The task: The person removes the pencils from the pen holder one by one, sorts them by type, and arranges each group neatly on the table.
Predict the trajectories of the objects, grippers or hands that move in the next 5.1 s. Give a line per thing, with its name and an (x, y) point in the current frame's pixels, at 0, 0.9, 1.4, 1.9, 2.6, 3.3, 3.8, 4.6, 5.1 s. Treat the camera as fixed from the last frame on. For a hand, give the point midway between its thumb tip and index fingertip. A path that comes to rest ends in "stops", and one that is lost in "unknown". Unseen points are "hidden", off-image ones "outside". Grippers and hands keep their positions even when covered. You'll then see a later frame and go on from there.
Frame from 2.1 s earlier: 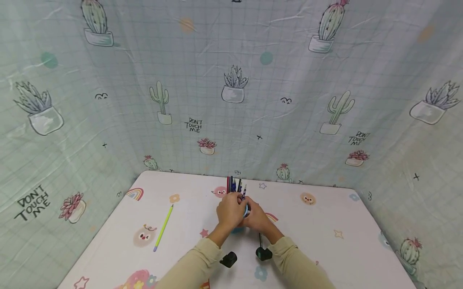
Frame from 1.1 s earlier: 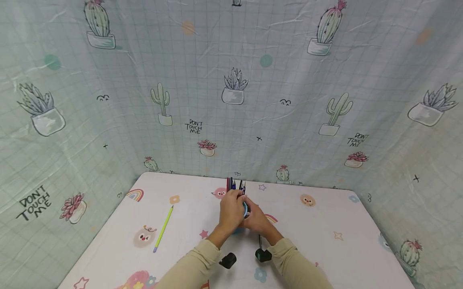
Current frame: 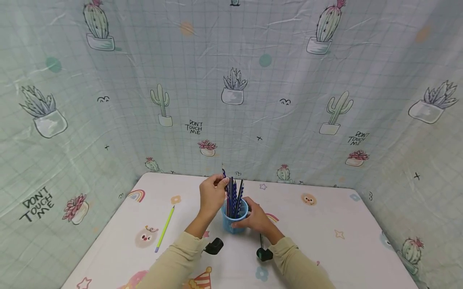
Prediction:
blue pencil with white dots: (226, 186) (204, 195) (191, 200) (183, 204) (175, 215) (172, 223) (171, 227) (169, 230) (168, 231)
left hand: (225, 179) (203, 181) (191, 186) (184, 191) (178, 202) (175, 210) (174, 214) (173, 218) (171, 219)

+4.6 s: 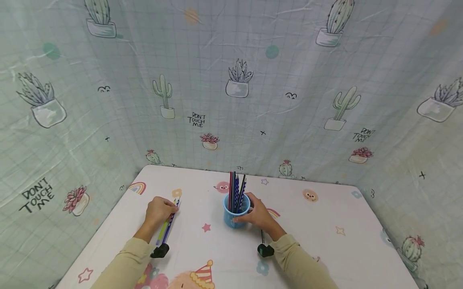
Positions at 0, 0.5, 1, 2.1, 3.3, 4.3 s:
left hand: (174, 210) (172, 212) (172, 212) (171, 213) (178, 209) (221, 202)

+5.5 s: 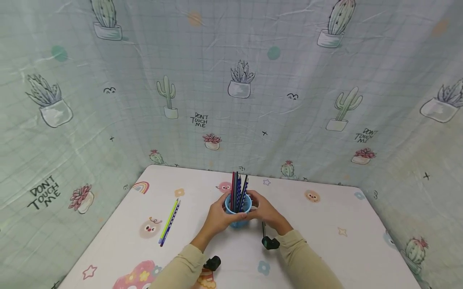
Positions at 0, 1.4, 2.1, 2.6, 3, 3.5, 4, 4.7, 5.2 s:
black pencil with white eraser: (243, 194) (242, 194) (247, 180) (256, 165) (264, 168) (270, 175) (272, 184) (273, 194) (273, 201)
right hand: (240, 204) (244, 174) (250, 156) (259, 142) (267, 143) (271, 151) (271, 159) (271, 169) (271, 175)

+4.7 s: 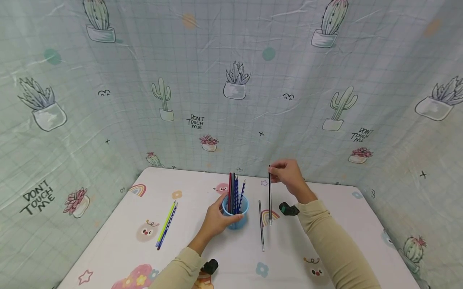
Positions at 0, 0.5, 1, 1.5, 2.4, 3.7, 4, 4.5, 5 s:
black pencil with white eraser: (270, 195) (270, 202) (270, 208) (269, 215) (268, 224) (266, 227) stops
right hand: (268, 170) (268, 176) (267, 183) (266, 189) (265, 198) (264, 203) stops

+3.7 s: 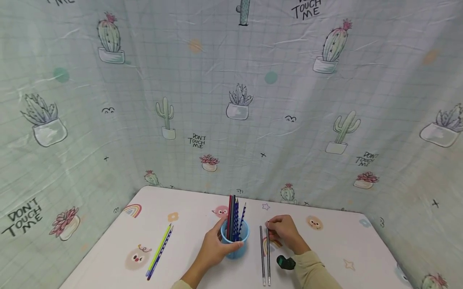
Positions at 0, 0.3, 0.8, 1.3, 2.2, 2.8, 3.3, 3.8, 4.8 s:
black pencil with white eraser: (268, 254) (267, 255) (266, 254) (265, 253) (265, 253) (266, 254) (265, 254) (265, 254) (266, 265)
right hand: (266, 226) (263, 227) (263, 227) (262, 226) (262, 228) (262, 228) (262, 229) (260, 225) (237, 233)

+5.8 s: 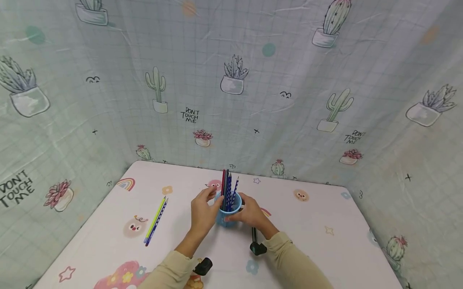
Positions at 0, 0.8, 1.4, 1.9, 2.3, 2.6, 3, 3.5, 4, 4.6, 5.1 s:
blue pencil with white dots: hidden hidden (233, 185) (224, 181) (214, 169) (205, 170) (188, 167) (177, 178) (172, 189) (166, 201) (164, 209)
left hand: (219, 193) (230, 188) (230, 185) (221, 169) (212, 159) (204, 157) (188, 156) (178, 164) (175, 176) (169, 189) (168, 195)

